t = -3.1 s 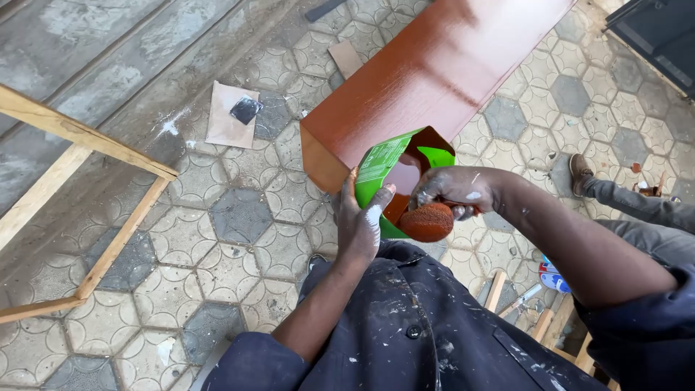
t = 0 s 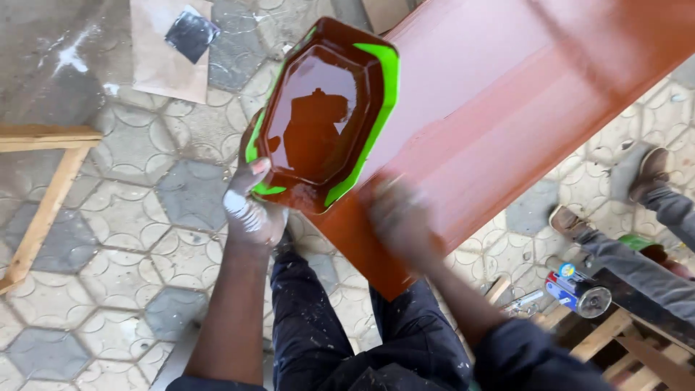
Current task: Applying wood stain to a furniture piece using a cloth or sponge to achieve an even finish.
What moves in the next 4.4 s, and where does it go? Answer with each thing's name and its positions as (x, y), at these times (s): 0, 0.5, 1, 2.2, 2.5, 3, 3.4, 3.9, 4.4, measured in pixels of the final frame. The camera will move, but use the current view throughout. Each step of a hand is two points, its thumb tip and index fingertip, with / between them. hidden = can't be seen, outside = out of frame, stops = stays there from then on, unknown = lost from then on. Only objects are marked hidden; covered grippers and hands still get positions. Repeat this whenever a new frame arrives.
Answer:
green plastic stain container: (324, 114) (317, 133) (335, 107) (345, 130) (384, 141) (341, 223) outside outside outside
stain-soaked cloth pad: (378, 187) (537, 64) (290, 240) (458, 77) outside (384, 208) (302, 384) outside outside
left hand: (264, 171)/(266, 117) (254, 184)/(257, 146) (276, 155)/(273, 108) (289, 168)/(301, 136) (342, 184)/(345, 136) (278, 289)/(284, 217) outside outside outside
right hand: (402, 187)/(394, 187) (541, 72)/(541, 67) (301, 241)/(300, 233) (462, 75)/(464, 80) outside (379, 217)/(379, 210) outside/(307, 361) outside outside

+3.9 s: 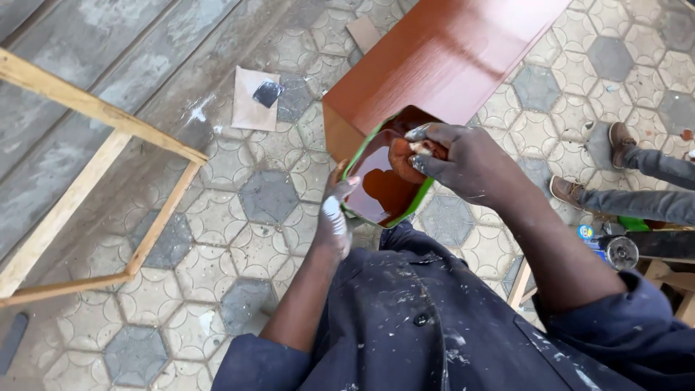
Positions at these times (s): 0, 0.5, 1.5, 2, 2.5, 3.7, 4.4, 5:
green plastic stain container: (391, 168) (424, 170) (409, 131) (380, 61) (340, 72) (336, 16) (349, 13) (338, 12)
stain-soaked cloth pad: (408, 159) (399, 196) (429, 176) (465, 58) (392, 73) (332, 120) (407, 66) (432, 24)
left hand: (357, 178)/(350, 160) (384, 188)/(371, 166) (392, 140)/(365, 132) (371, 78)/(349, 68) (323, 86)/(317, 76) (314, 28)/(307, 22) (326, 21)/(320, 16) (318, 19)/(314, 13)
right hand: (419, 161)/(415, 143) (402, 198)/(412, 192) (419, 156)/(427, 158) (478, 58)/(469, 59) (395, 72)/(400, 70) (337, 125)/(335, 119) (408, 68)/(411, 68) (439, 26)/(436, 28)

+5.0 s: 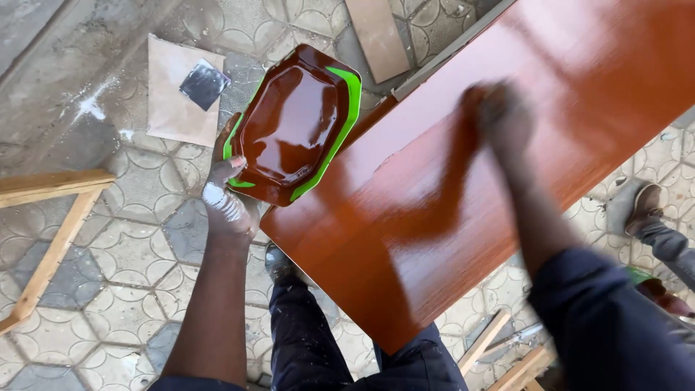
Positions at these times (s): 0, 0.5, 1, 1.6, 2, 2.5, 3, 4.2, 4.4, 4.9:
green plastic stain container: (293, 125) (306, 117) (315, 121) (285, 123) (272, 133) (169, 208) outside outside outside outside
stain-soaked cloth pad: (476, 100) (278, 243) (512, 55) (336, 172) (476, 51) (218, 290) outside outside outside outside
left hand: (240, 164)/(242, 113) (247, 153)/(247, 111) (256, 123)/(264, 107) (239, 147)/(250, 99) (212, 173)/(221, 121) (91, 258)/(101, 201) outside outside outside outside
right hand: (486, 110)/(481, 107) (284, 255)/(291, 250) (514, 52)/(521, 46) (329, 178)/(345, 175) (489, 52)/(496, 50) (226, 296)/(229, 282) outside outside outside outside

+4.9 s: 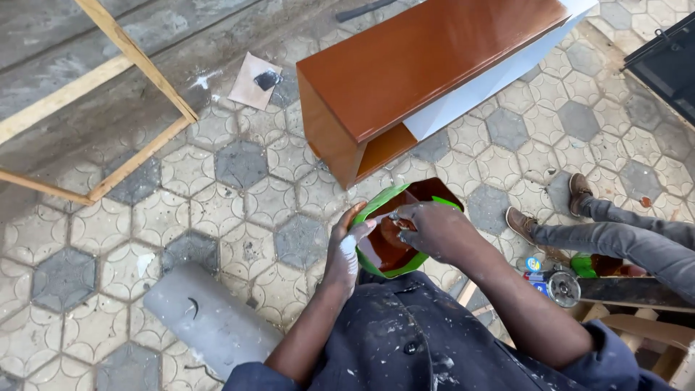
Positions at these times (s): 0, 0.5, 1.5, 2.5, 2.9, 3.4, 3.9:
green plastic stain container: (402, 226) (414, 233) (391, 213) (390, 207) (394, 206) (381, 205) (374, 193)
left hand: (384, 218)/(376, 197) (392, 227)/(381, 203) (374, 213)/(355, 201) (371, 211)/(355, 196) (371, 211)/(356, 194) (365, 208)/(349, 194) (356, 196)/(340, 183)
right hand: (404, 233)/(405, 225) (399, 240)/(409, 237) (405, 230)/(405, 234) (392, 227)/(388, 220) (388, 223)/(387, 214) (403, 225)/(397, 219) (383, 220)/(381, 225)

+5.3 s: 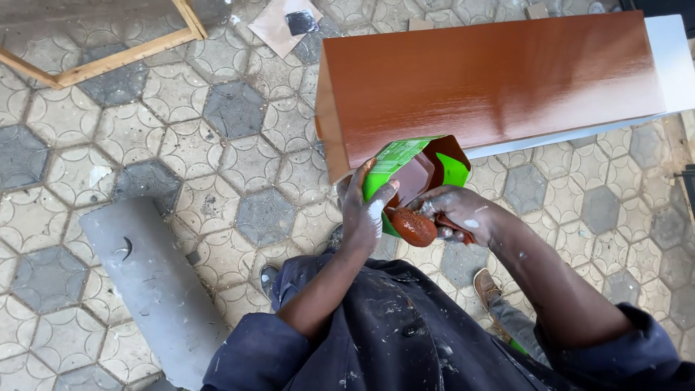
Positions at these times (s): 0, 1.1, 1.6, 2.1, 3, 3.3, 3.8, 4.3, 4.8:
green plastic stain container: (414, 179) (356, 130) (356, 95) (371, 87) (368, 69) (391, 84) (410, 60) (384, 58) (408, 66)
stain-soaked cloth pad: (413, 227) (448, 164) (415, 147) (432, 146) (337, 148) (455, 136) (471, 131) (352, 141) (536, 107)
left hand: (396, 183)/(374, 159) (331, 130)/(323, 113) (338, 101)/(332, 90) (346, 93)/(349, 82) (337, 77)/(336, 67) (367, 85)/(368, 75) (387, 64)/(388, 56) (361, 59)/(360, 52) (387, 63)/(390, 60)
right hand: (425, 214)/(413, 211) (458, 166)/(454, 161) (412, 151)/(418, 151) (438, 149)/(435, 153) (324, 154)/(330, 146) (459, 137)/(460, 141) (477, 130)/(478, 132) (355, 145)/(357, 141) (538, 107)/(538, 105)

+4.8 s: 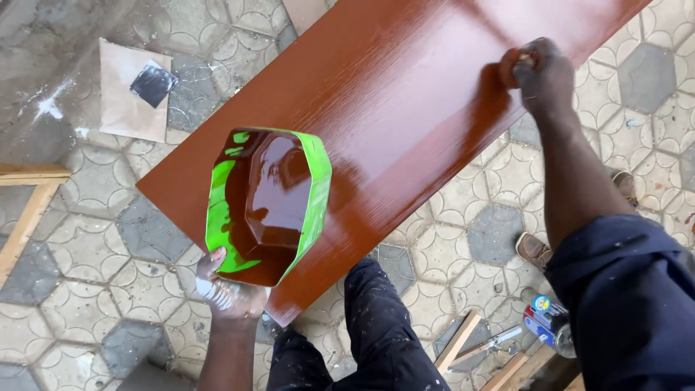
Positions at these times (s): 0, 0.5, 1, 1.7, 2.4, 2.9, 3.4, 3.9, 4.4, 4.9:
green plastic stain container: (267, 206) (226, 245) (262, 277) (228, 334) outside outside outside outside outside outside
stain-soaked cloth pad: (514, 67) (464, 151) (423, 221) (303, 314) outside outside outside outside outside outside
left hand: (224, 252)/(235, 214) (162, 303)/(177, 256) (204, 319)/(220, 273) (163, 388)/(178, 330) outside outside outside outside outside outside
right hand: (517, 67)/(516, 62) (210, 342)/(223, 341) (427, 225)/(431, 224) (301, 322)/(304, 322) outside outside outside outside outside outside

